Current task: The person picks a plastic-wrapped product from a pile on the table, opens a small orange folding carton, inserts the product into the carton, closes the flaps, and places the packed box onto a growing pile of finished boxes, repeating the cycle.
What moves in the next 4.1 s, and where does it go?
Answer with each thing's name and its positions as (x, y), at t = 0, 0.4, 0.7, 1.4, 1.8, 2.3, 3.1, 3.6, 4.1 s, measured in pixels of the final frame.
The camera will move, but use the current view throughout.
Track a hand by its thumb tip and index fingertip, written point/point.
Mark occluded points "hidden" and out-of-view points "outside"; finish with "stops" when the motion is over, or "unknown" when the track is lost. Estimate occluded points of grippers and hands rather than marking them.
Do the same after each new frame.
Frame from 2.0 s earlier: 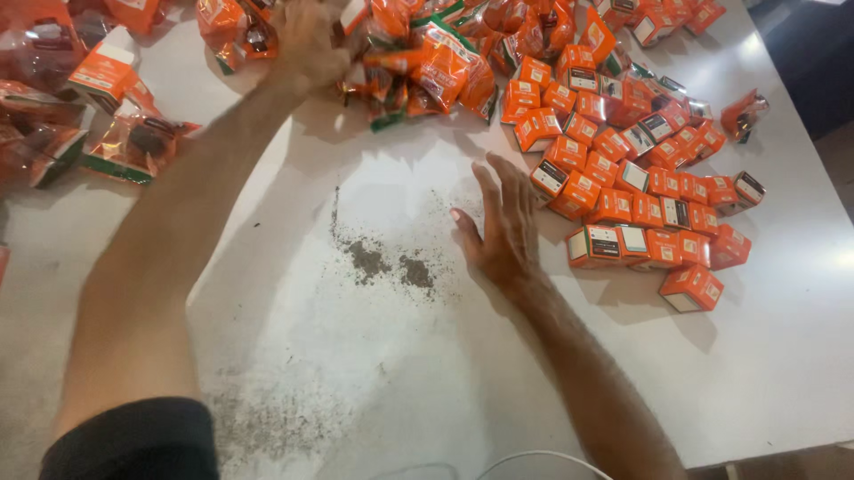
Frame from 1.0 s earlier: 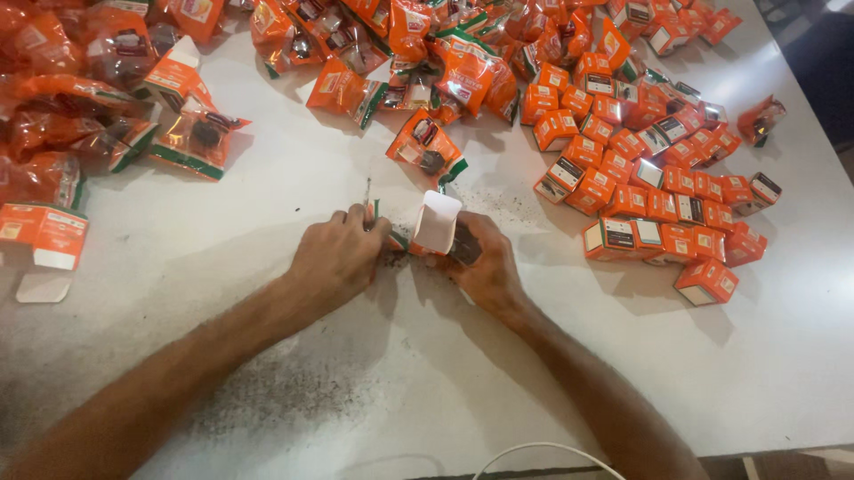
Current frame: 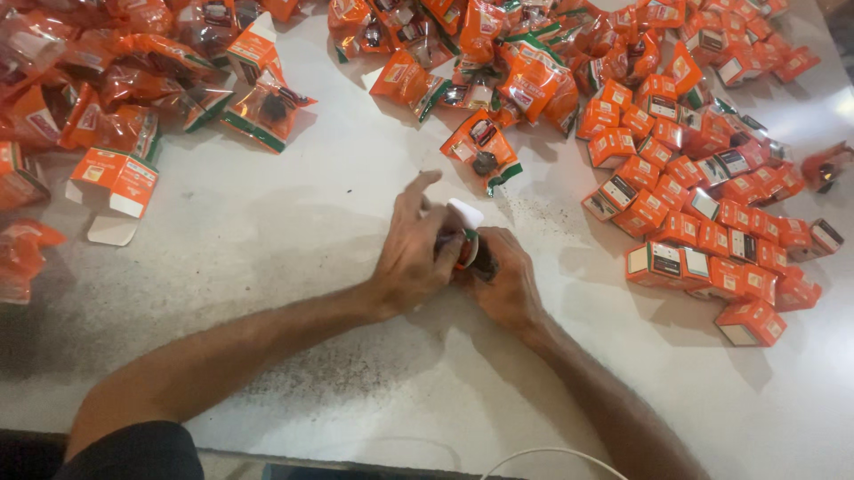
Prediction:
small orange carton: (463, 243) (455, 238) (453, 239) (477, 246) (460, 241) (597, 136) stops
small orange carton: hidden hidden hidden hidden hidden hidden (525, 204) (502, 214) (483, 229)
orange plastic-wrapped product: (482, 152) (482, 152) (482, 152) (482, 152) (482, 152) (482, 152) (482, 152) (466, 188) (474, 244)
left hand: (454, 240)/(450, 213) (447, 233)/(441, 225) (439, 225)/(443, 228) (448, 256)/(458, 241) (443, 283)/(457, 254) unknown
right hand: (455, 273)/(469, 241) (453, 272)/(465, 226) (449, 270)/(458, 229) (459, 266)/(489, 231) (455, 269)/(475, 215) (517, 232)/(562, 186) (521, 226)/(542, 187) (492, 239)/(512, 203) (471, 266)/(481, 233)

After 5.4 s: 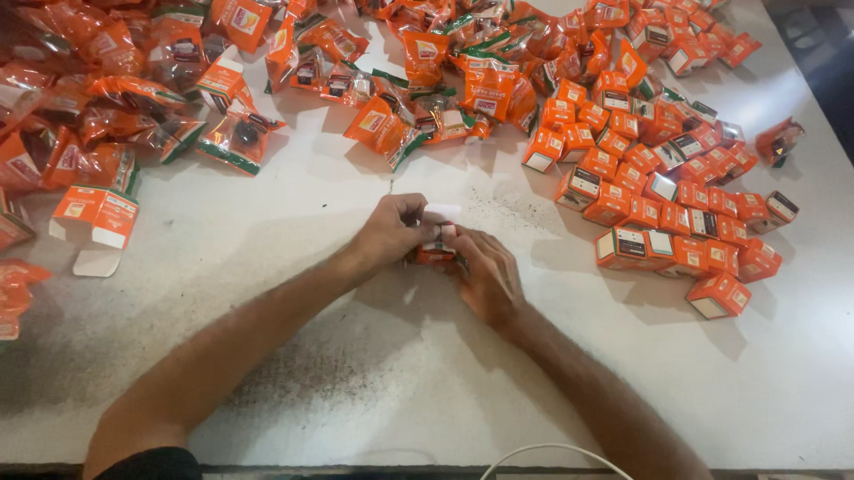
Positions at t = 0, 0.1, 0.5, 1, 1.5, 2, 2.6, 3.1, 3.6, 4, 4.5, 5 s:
small orange carton: (438, 241) (442, 243) (445, 241) (457, 225) (548, 174) stops
small orange carton: (220, 80) (220, 80) (220, 80) (220, 80) (253, 43) (443, 217) (453, 239) (442, 229) (438, 234) (432, 240) (426, 239) (435, 247)
orange plastic-wrapped product: (384, 131) (384, 131) (384, 131) (384, 131) (384, 131) (388, 129) (441, 233) (432, 227) (432, 227) (426, 234) hidden hidden
left hand: (439, 228)/(431, 226) (431, 232)/(439, 215) (431, 251)/(446, 235) (418, 233)/(426, 210) (294, 77)/(250, 20) (381, 166)/(411, 125) (423, 247)/(437, 219) (434, 248)/(439, 227) (431, 238)/(425, 214) (438, 239)/(416, 232) (422, 231)/(427, 228) (423, 263)/(434, 238)
right hand: (447, 265)/(448, 236) (447, 265)/(447, 237) (452, 261)/(471, 230) (464, 244)/(484, 194) (444, 244)/(473, 189) (436, 241)/(460, 199) (429, 261)/(441, 227) (429, 265)/(441, 228) (426, 265)/(439, 225) (433, 265)/(448, 222) (428, 264)/(431, 238) (443, 268)/(458, 234)

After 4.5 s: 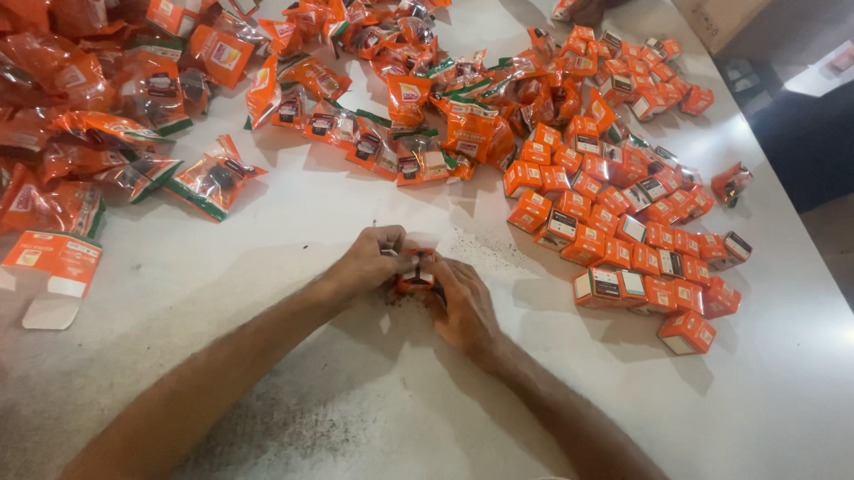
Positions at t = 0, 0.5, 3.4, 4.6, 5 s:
small orange carton: (418, 268) (427, 275) (500, 229) stops
left hand: (413, 259)/(417, 256) (415, 291)/(426, 267) unknown
right hand: (420, 292)/(423, 267) (433, 295)/(447, 262) (442, 279)/(457, 235) (435, 290)/(446, 245) (429, 280)/(448, 234)

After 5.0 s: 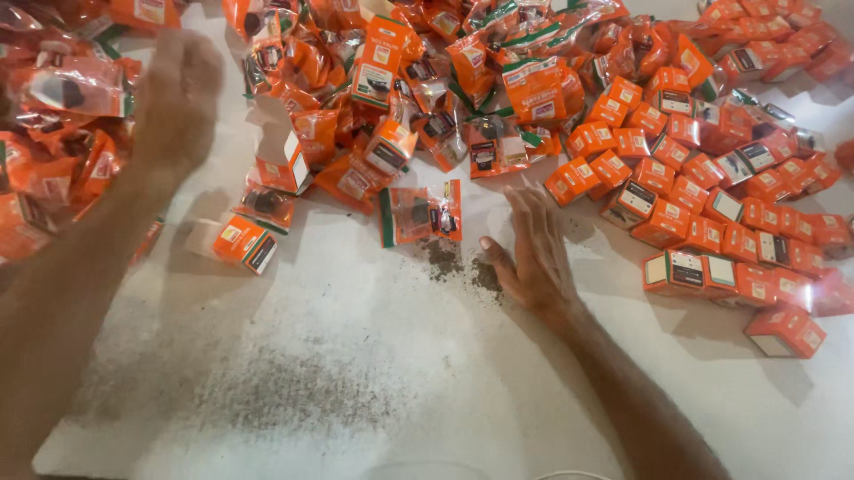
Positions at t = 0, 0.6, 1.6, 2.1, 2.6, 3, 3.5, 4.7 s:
small orange carton: (390, 147) (504, 243) (492, 275) (503, 289) (491, 287) (489, 278) (493, 282) (478, 278)
orange plastic-wrapped product: (420, 215) (420, 215) (483, 293) (499, 286) (488, 285) (487, 279) hidden (478, 281)
left hand: (263, 81)/(244, 67) (468, 290)/(493, 213) (458, 302)/(478, 287) (492, 280)/(497, 262) (482, 266)/(480, 254) (480, 296)/(487, 257) (488, 273)/(480, 252) (466, 264)/(484, 259)
right hand: (485, 240)/(509, 190) (491, 265)/(510, 213) (470, 306)/(494, 273) (472, 310)/(493, 250) (470, 313)/(494, 258) (478, 306)/(496, 261) (470, 311)/(511, 240) (472, 309)/(488, 270)

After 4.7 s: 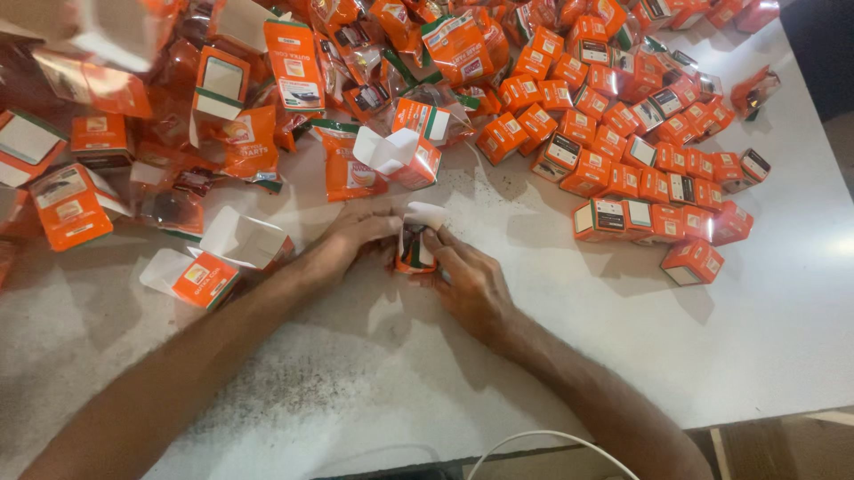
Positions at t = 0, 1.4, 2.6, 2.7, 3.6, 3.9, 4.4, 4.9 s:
small orange carton: (419, 245) (523, 162) (537, 167) stops
small orange carton: (203, 280) (219, 219) (389, 246) (382, 251) (399, 252) (395, 255) (401, 253) (422, 258)
small orange carton: hidden hidden (282, 114) (259, 94) (335, 133) stops
orange plastic-wrapped product: (351, 163) (351, 163) (319, 179) (302, 176) (406, 261) (400, 259) hidden hidden
left hand: (405, 232)/(423, 225) (269, 220)/(238, 176) (317, 195)/(292, 126) (310, 194)/(265, 126) (396, 256)/(395, 231) (397, 249)/(393, 232) (394, 242)/(395, 240) (403, 276)/(406, 258)
right hand: (416, 277)/(428, 236) (444, 229)/(475, 177) (386, 284)/(406, 228) (385, 292)/(392, 249) (394, 293)/(406, 236) (396, 288)/(417, 243) (405, 287)/(410, 251) (405, 284)/(430, 246)

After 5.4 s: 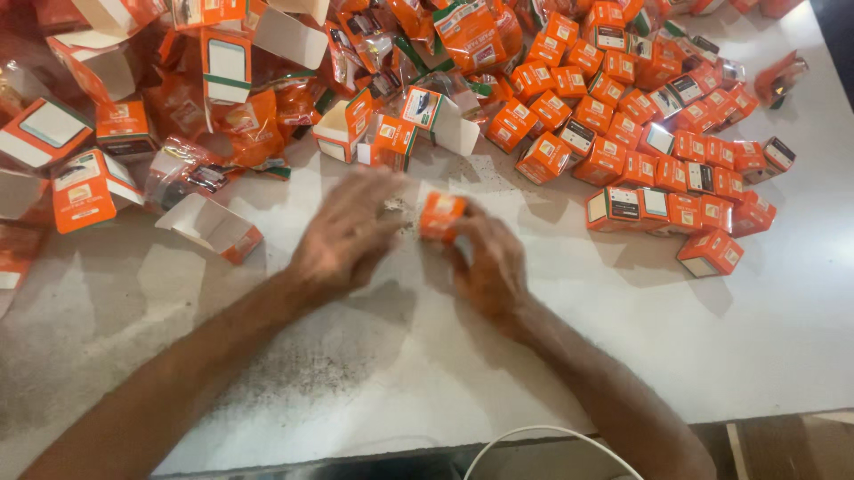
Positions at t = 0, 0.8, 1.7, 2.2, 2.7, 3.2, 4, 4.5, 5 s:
small orange carton: (443, 217) (509, 155) stops
small orange carton: (347, 127) (416, 237) (431, 240) (418, 251) (413, 244) (421, 246) (486, 185) (509, 185) (509, 185)
small orange carton: (388, 143) (388, 143) (388, 143) (388, 143) (388, 143) (388, 143) (388, 143) (388, 143) (442, 219)
small orange carton: (213, 228) (213, 228) (213, 228) (213, 228) (213, 228) (213, 228) (166, 205) (179, 206) (179, 206)
orange plastic-wrapped product: (250, 133) (256, 135) (423, 246) (411, 248) (407, 246) hidden hidden hidden hidden
left hand: (388, 231)/(389, 208) (291, 167)/(256, 112) (422, 278)/(426, 233) (408, 245)/(398, 208) (399, 250)/(405, 239) (407, 262)/(423, 234) (295, 236)/(284, 214) (331, 199)/(326, 151) (344, 196)/(378, 145)
right hand: (441, 242)/(455, 219) (412, 265)/(426, 213) (424, 272)/(431, 225) (414, 277)/(424, 223) (420, 273)/(417, 234) (416, 270)/(437, 238) (465, 215)/(493, 172) (411, 262)/(427, 205) (427, 250)/(447, 209)

